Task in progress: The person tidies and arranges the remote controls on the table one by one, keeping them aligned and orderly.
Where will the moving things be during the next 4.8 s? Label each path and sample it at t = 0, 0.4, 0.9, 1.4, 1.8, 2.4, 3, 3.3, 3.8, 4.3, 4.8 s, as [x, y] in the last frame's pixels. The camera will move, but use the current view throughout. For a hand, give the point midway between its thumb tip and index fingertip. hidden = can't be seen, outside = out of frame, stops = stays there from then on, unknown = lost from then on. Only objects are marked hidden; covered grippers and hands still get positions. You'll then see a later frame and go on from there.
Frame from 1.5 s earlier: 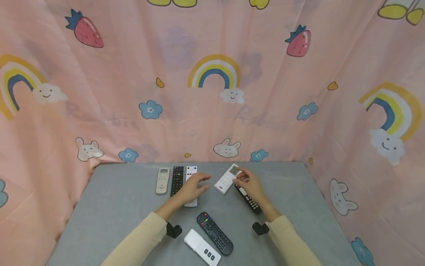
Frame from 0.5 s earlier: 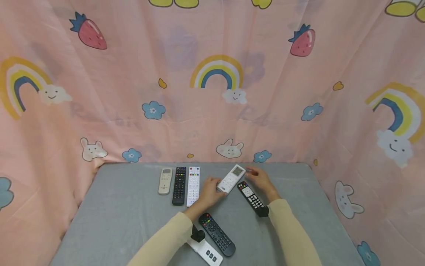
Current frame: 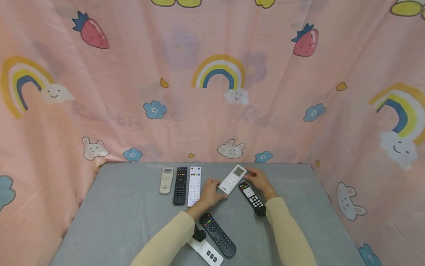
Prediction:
white remote with display screen: [233, 180] [233, 180] [232, 180] [233, 180] [234, 179] [231, 178] [225, 182] [222, 183] [218, 184] [216, 184] [213, 184]
left hand: [231, 188] [230, 188] [230, 188] [231, 188] [233, 188] [230, 187] [222, 191] [221, 193] [219, 195] stops
right hand: [251, 172] [251, 172] [251, 172] [251, 172] [253, 170] [249, 167] [240, 170] [237, 170] [230, 169] [228, 169] [224, 168]

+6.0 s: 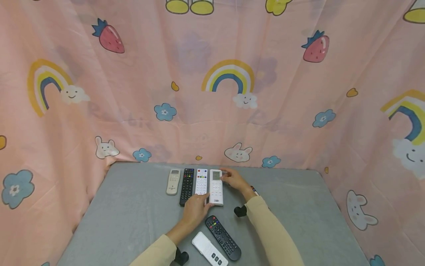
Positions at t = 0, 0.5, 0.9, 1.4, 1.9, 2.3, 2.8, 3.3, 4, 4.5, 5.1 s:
left hand: [218, 198] [217, 198] [217, 199] [217, 200] [218, 200] [218, 197] [219, 212] [215, 220] stops
right hand: [226, 173] [225, 173] [225, 173] [225, 174] [226, 174] [228, 170] [231, 189] [236, 221] [236, 245] stops

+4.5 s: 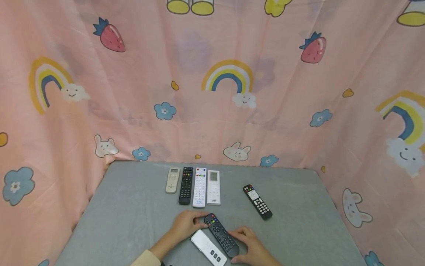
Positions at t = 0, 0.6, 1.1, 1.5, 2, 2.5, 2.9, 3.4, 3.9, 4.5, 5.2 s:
rounded black remote: [221, 235] [221, 233] [223, 222] [224, 214] [227, 206] [229, 196] [229, 191] stops
left hand: [215, 219] [215, 216] [216, 205] [218, 197] [224, 189] [227, 179] [228, 175] stops
right hand: [235, 244] [236, 243] [238, 233] [238, 227] [240, 219] [240, 208] [239, 203] [238, 200] stops

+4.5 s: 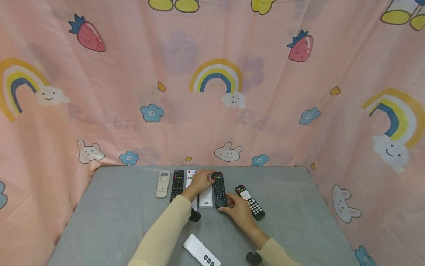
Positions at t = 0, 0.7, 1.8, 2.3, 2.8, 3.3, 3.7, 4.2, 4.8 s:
left hand: [221, 175] [222, 176] [222, 177] [233, 179] [244, 189] [246, 188] [246, 189] stops
right hand: [228, 200] [228, 201] [229, 201] [240, 193] [263, 200] [267, 205] [266, 209] stops

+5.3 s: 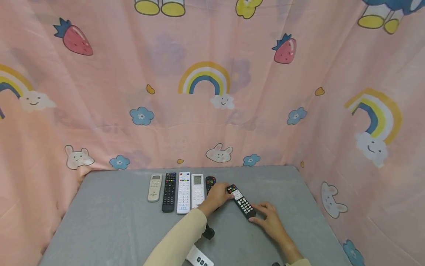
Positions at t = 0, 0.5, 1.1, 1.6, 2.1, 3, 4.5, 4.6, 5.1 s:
black remote with white buttons: [242, 202] [239, 198] [231, 196] [227, 195] stops
left hand: [237, 190] [236, 185] [231, 182] [228, 182] [228, 181] [228, 182] [214, 192] [209, 197] [195, 231]
right hand: [255, 210] [252, 208] [241, 205] [236, 203] [234, 202] [233, 203] [229, 219] [226, 225] [211, 251]

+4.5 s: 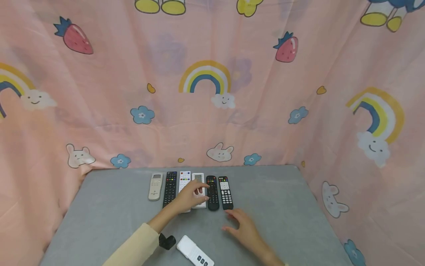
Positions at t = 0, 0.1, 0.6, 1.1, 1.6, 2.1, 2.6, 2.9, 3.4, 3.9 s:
white remote with three dark buttons: [195, 253] [195, 253] [195, 253] [195, 253] [195, 252] [197, 249] [203, 232] [207, 229] [214, 222] [220, 220]
left hand: [215, 191] [210, 196] [195, 230] [193, 243] [192, 243] [193, 238] [197, 227] [200, 226] [205, 224] [212, 224]
right hand: [230, 218] [226, 225] [211, 250] [210, 259] [211, 261] [213, 255] [221, 236] [227, 230] [235, 219] [242, 212]

